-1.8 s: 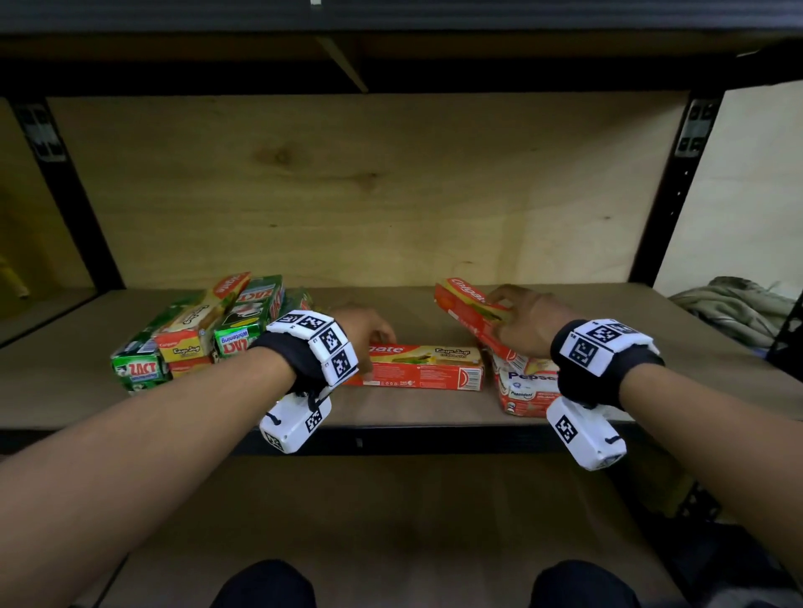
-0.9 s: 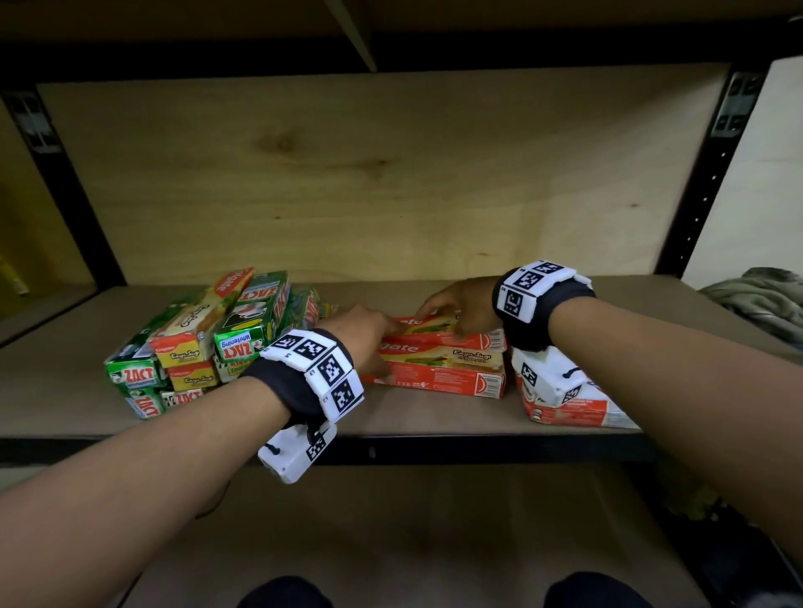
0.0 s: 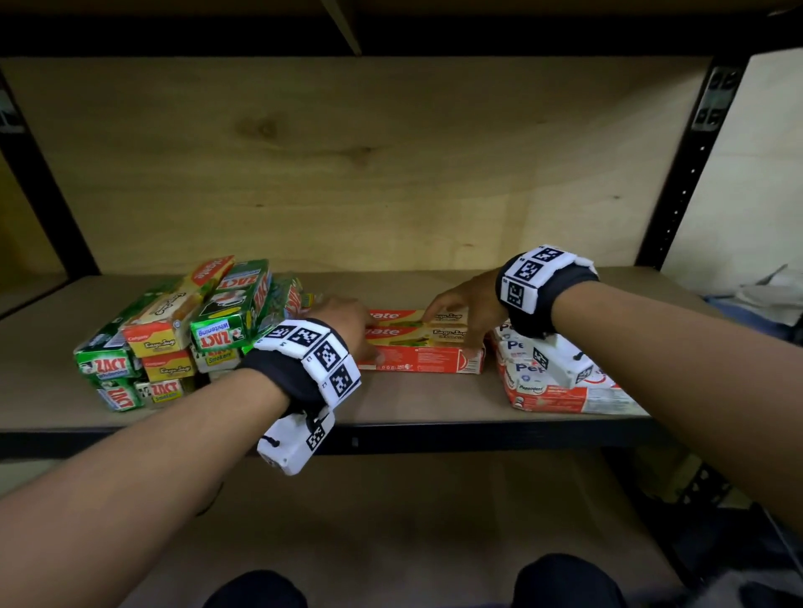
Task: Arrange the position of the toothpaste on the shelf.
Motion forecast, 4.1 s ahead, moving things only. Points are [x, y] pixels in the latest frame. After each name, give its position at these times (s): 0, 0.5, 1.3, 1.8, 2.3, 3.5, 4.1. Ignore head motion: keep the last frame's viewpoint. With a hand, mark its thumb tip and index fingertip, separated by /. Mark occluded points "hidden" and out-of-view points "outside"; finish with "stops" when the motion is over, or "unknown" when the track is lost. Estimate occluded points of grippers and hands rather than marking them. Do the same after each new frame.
red and yellow Colgate box: [418, 352] [430, 344] [430, 344] [435, 344] [418, 333] stops
left hand: [385, 356]/[373, 324] [384, 343]/[373, 326] [417, 342]/[394, 323] [398, 347]/[372, 341] [405, 347]/[381, 326] [180, 271]/[185, 274] [121, 316]/[127, 316]
right hand: [468, 355]/[426, 319] [471, 340]/[443, 308] [478, 349]/[454, 310] [481, 348]/[476, 321] [543, 400]/[512, 334] [260, 314]/[255, 293] [149, 367]/[156, 300]

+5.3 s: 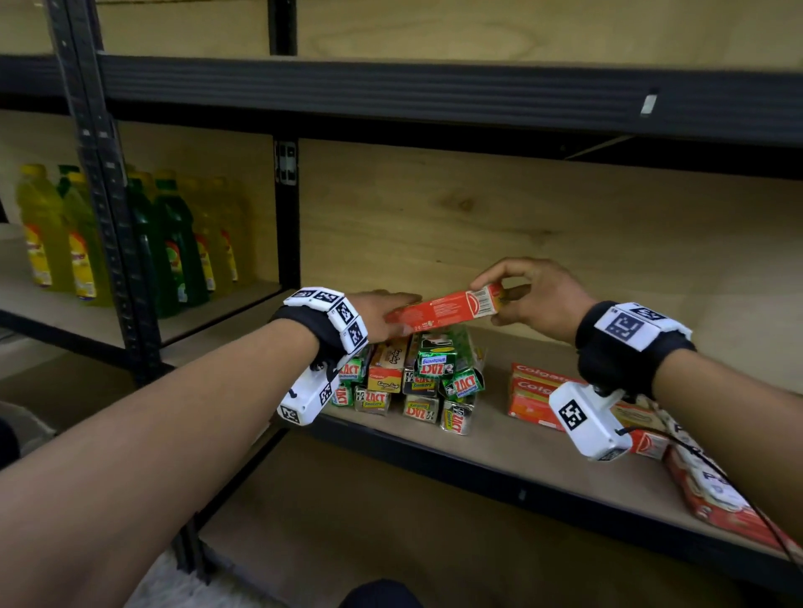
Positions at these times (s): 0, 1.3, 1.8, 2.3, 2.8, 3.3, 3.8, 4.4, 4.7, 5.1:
red and yellow Colgate box: [445, 308] [566, 366] [599, 430] [597, 442] [596, 432] stops
red and yellow Colgate box: [390, 360] [390, 360] [390, 360] [390, 360] [390, 360] [390, 360] [385, 357] [386, 357] [384, 340] [409, 316]
left hand: [411, 327]/[415, 295] [494, 360]/[519, 325] [533, 426]/[551, 390] [545, 440]/[554, 403] [552, 419]/[552, 395] [421, 355]/[423, 326] [340, 386]/[333, 335] [330, 403]/[309, 376] [319, 371]/[317, 346] [370, 336]/[370, 301]
right hand: [492, 323]/[473, 293] [635, 404]/[609, 353] [674, 466]/[639, 412] [651, 469]/[638, 421] [627, 453]/[613, 410] [472, 385]/[472, 337] [381, 395]/[391, 346] [394, 387]/[389, 346] [402, 357]/[386, 326] [432, 323]/[413, 296]

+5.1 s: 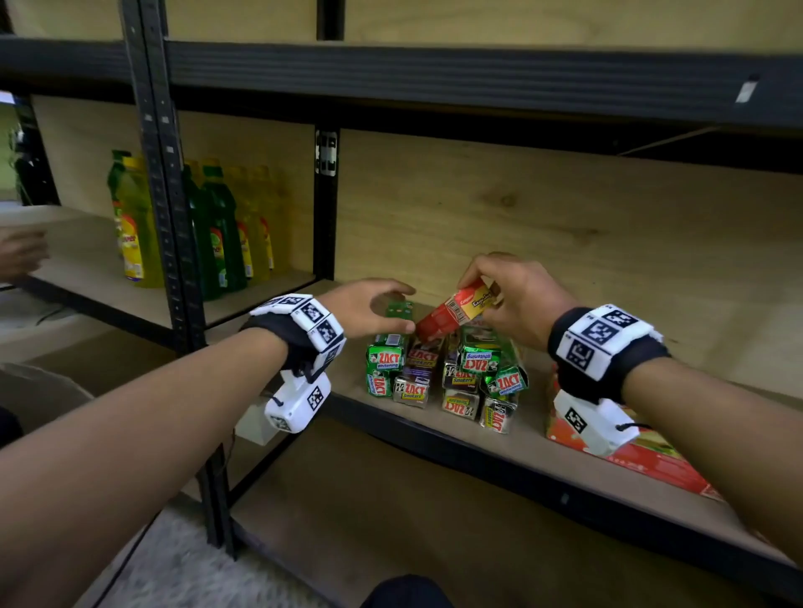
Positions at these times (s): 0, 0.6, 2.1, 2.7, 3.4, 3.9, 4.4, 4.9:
red and yellow Colgate box: [457, 310] [473, 313] [639, 471] [638, 475] [608, 471] stops
green Zact whitening box: [479, 349] [479, 349] [479, 349] [479, 349] [479, 343] [479, 338] [463, 335] [423, 327]
left hand: [415, 328]/[413, 293] [441, 328]/[457, 294] [613, 471]/[626, 426] [616, 476]/[613, 438] [585, 364]/[578, 364] [507, 339]/[469, 341] [480, 334]/[456, 335] [428, 324]/[415, 316]
right hand: [479, 318]/[461, 290] [515, 342]/[499, 297] [736, 529]/[702, 461] [643, 421]/[630, 398] [620, 396]/[602, 395] [542, 353]/[533, 354] [504, 359]/[505, 362] [507, 350]/[501, 348]

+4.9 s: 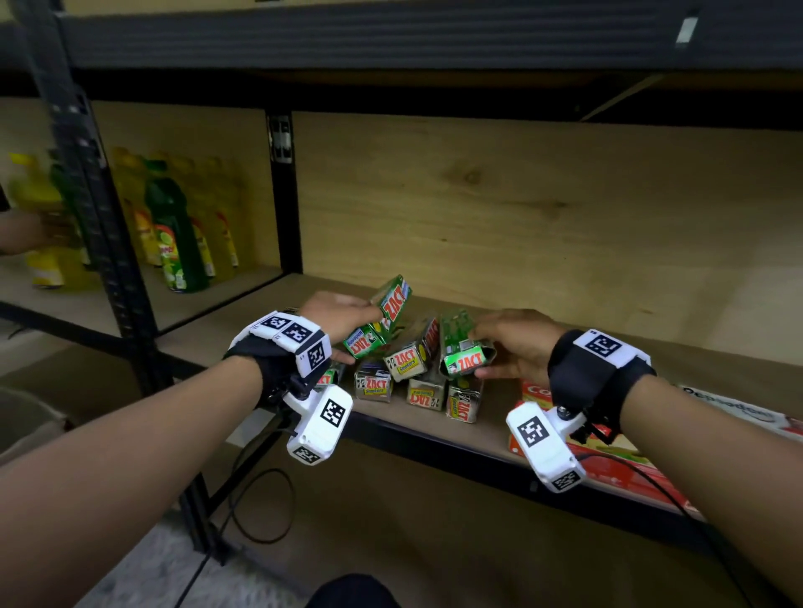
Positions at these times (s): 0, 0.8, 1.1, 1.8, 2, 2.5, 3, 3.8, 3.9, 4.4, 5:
green Zact whitening box: [378, 318] [273, 321] [269, 327] stops
green Zact box: [460, 343] [313, 333] [307, 333] [322, 333] stops
silver Zact Smokers box: [374, 377] [374, 377] [374, 377] [374, 377] [374, 377] [379, 361] [385, 359] [335, 290] [313, 288] [273, 302] hidden
silver Zact Smokers box: [413, 350] [413, 350] [413, 350] [413, 350] [411, 350] [417, 338] [464, 328] [392, 308] [370, 307] [318, 312] [320, 312]
left hand: [385, 314]/[375, 306] [285, 323]/[278, 307] [284, 319]/[279, 307] [318, 315]/[311, 305] [357, 330]/[355, 327] [380, 355]/[369, 351] [410, 363]/[397, 335] [348, 296]/[346, 268] [325, 296]/[323, 268] [280, 300]/[281, 285] [328, 289]/[326, 297]
right hand: [468, 336]/[464, 334] [330, 329]/[324, 318] [323, 326]/[321, 319] [400, 318]/[399, 325] [419, 345]/[415, 355] [425, 340]/[421, 341] [475, 341]/[472, 319] [405, 320]/[404, 299] [382, 318]/[382, 298] [323, 318]/[331, 305] [390, 303]/[396, 311]

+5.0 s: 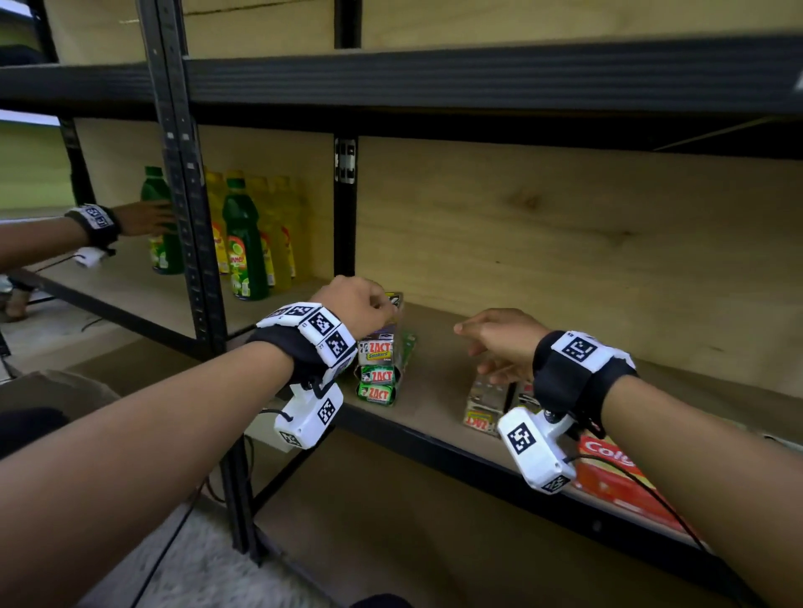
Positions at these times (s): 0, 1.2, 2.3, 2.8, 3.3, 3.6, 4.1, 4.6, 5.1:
silver Zact Smokers box: [487, 401] [493, 393] [511, 382] [499, 402] [516, 398] [487, 412] [483, 424] [486, 413] [487, 415]
silver Zact Smokers box: hidden [540, 415] [585, 337] [603, 347] [620, 351] [619, 359] [577, 373] [550, 374] [547, 349]
left hand: [395, 307]/[390, 314] [497, 402]/[484, 383] [472, 333]/[475, 381] [485, 384]/[439, 392] [510, 413]/[474, 400] [512, 413]/[462, 399] [441, 386]/[482, 367] [465, 414]/[464, 381] [453, 422]/[461, 386]
right hand: [454, 325]/[458, 332] [517, 394]/[519, 396] [589, 366]/[597, 328] [610, 377]/[613, 339] [629, 382]/[627, 343] [632, 388]/[628, 347] [595, 369]/[579, 343] [564, 354]/[538, 346] [558, 344]/[553, 304]

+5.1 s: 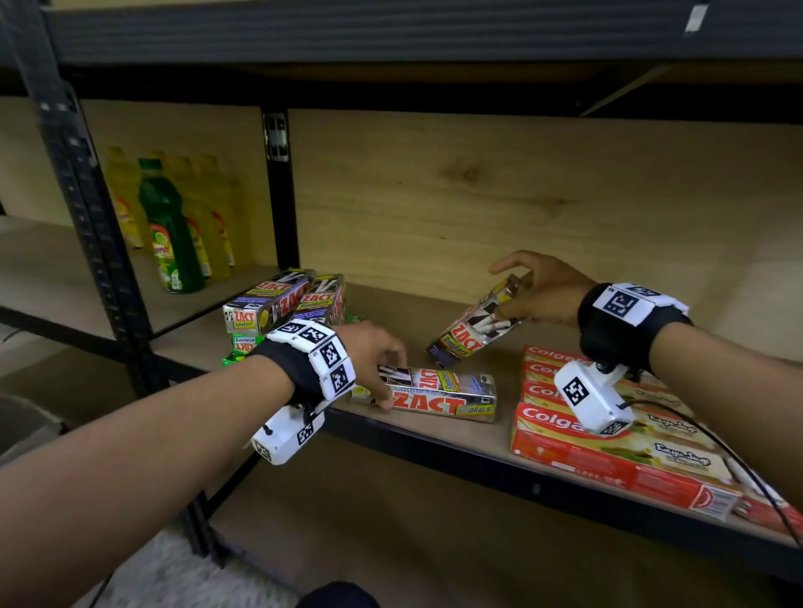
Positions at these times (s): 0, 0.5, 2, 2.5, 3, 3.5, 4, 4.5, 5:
silver Zact Smokers box: [269, 301] [269, 301] [269, 301] [269, 301] [269, 301] [267, 301] [265, 300] [280, 298] [309, 300]
silver Zact Smokers box: [320, 301] [320, 301] [320, 301] [320, 301] [320, 301] [320, 301] [294, 309] [339, 314] [424, 376]
silver Zact Smokers box: [429, 392] [437, 392] [439, 390] [471, 371] [471, 367] [425, 384] stops
silver Zact Smokers box: [481, 321] [467, 312] [444, 363] [467, 348] [470, 345] [432, 346] stops
left hand: [395, 403]/[404, 365] [471, 286]/[466, 258] [386, 399]/[409, 345] [420, 367]/[429, 333] [424, 364]/[430, 341] [331, 298]/[324, 286] [266, 297]/[256, 274] [285, 304]/[256, 296] [326, 307]/[294, 305]
right hand: [494, 315]/[488, 275] [490, 298]/[498, 247] [473, 417]/[453, 365] unknown

